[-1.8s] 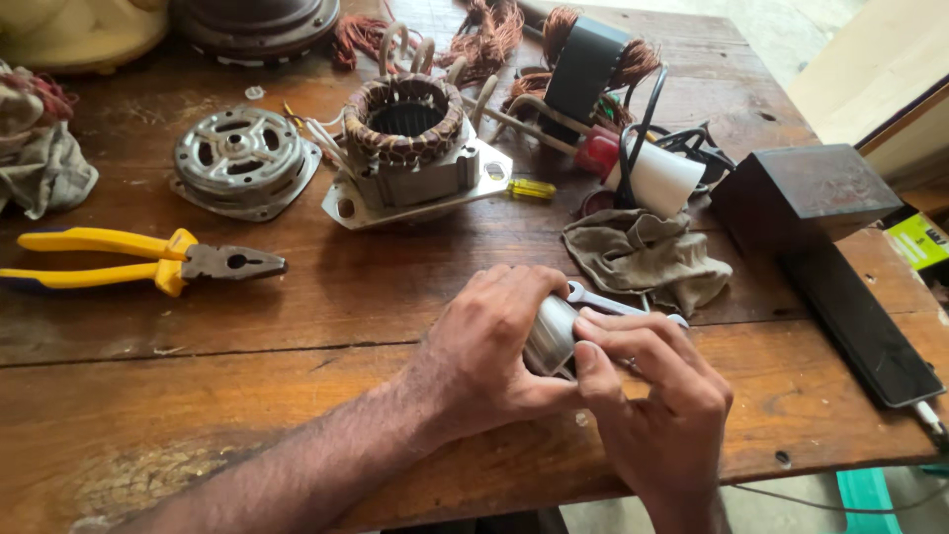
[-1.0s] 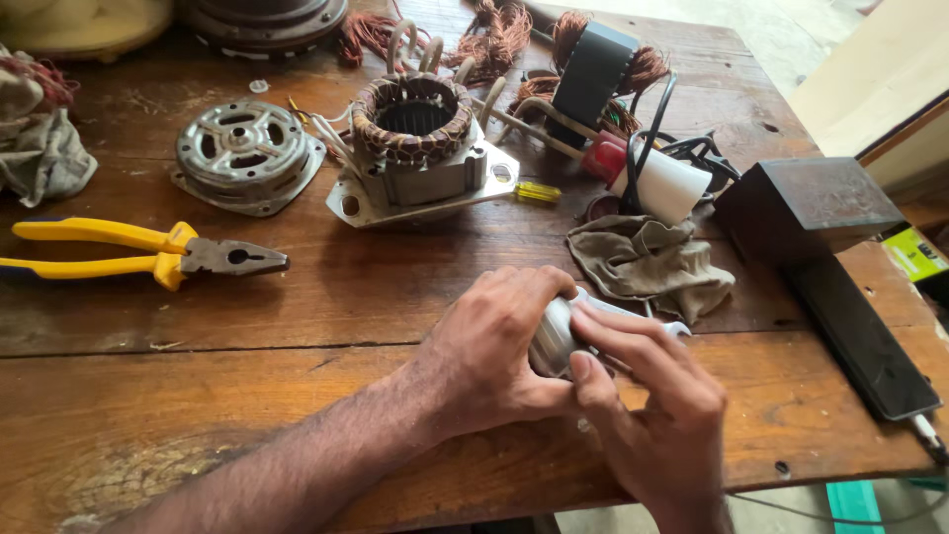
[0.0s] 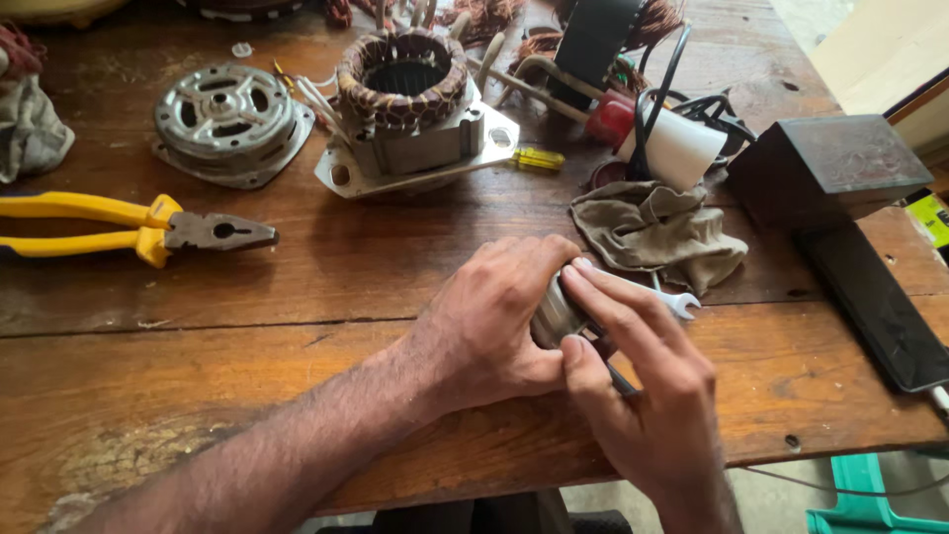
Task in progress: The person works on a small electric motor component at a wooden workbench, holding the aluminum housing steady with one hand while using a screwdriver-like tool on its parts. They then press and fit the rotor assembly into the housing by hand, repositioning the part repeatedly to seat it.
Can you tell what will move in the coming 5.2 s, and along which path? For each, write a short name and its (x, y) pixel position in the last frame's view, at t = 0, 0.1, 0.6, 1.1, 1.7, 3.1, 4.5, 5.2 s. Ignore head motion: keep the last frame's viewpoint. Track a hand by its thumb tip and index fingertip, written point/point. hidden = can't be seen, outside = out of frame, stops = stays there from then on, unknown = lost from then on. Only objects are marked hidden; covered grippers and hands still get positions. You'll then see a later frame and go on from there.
silver cylindrical motor rotor with shaft: (556, 313) (559, 312) (558, 310) (559, 308) (564, 307) stops
left hand: (583, 348)/(573, 268) (590, 351)/(571, 266) (585, 346)/(572, 260) (588, 346)/(575, 252) (601, 356)/(578, 263) (589, 347)/(571, 270) (601, 339)/(587, 260) (597, 341)/(574, 265)
right hand: (584, 343)/(585, 294) (586, 331)/(593, 295) (581, 341)/(587, 287) (579, 343)/(588, 292) (608, 336)/(601, 284) (584, 335)/(582, 303) (608, 315)/(616, 305) (600, 314)/(600, 299)

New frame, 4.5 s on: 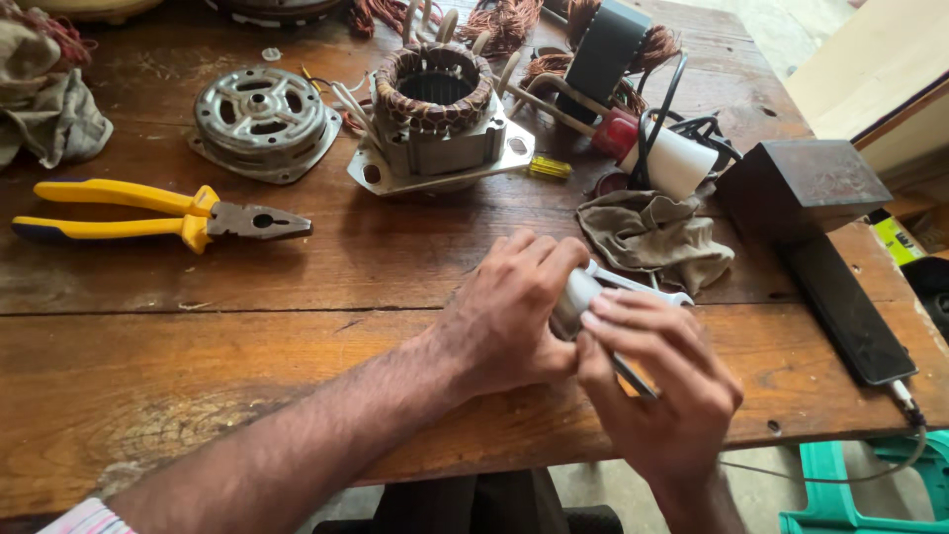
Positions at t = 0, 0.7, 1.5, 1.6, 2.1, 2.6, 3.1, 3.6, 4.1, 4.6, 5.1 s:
left hand: (599, 338)/(586, 265) (595, 340)/(574, 269) (578, 336)/(577, 265) (586, 344)/(573, 275) (578, 341)/(575, 269) (579, 353)/(579, 270) (601, 351)/(581, 271) (582, 358)/(578, 254) (587, 364)/(580, 244) (578, 362)/(578, 253) (603, 348)/(586, 263)
right hand: (607, 314)/(614, 305) (601, 313)/(601, 299) (585, 353)/(579, 332) (599, 331)/(592, 310) (581, 348)/(571, 329) (587, 359)/(570, 331) (607, 310)/(603, 276) (605, 328)/(598, 295) (602, 318)/(595, 294) (583, 330)/(588, 308) (618, 312)/(607, 290)

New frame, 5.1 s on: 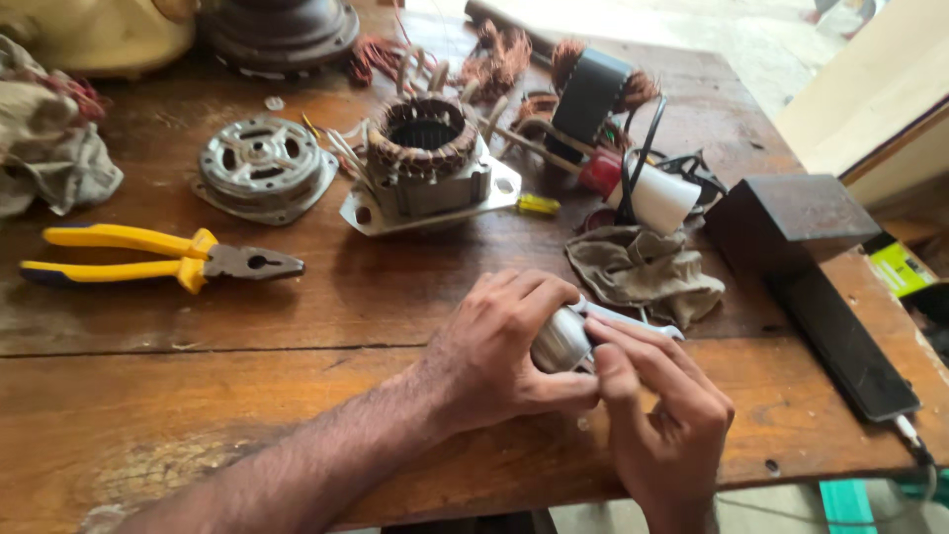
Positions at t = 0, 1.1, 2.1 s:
right hand: (610, 348)/(598, 326) (634, 352)/(605, 338) (625, 349)/(605, 337)

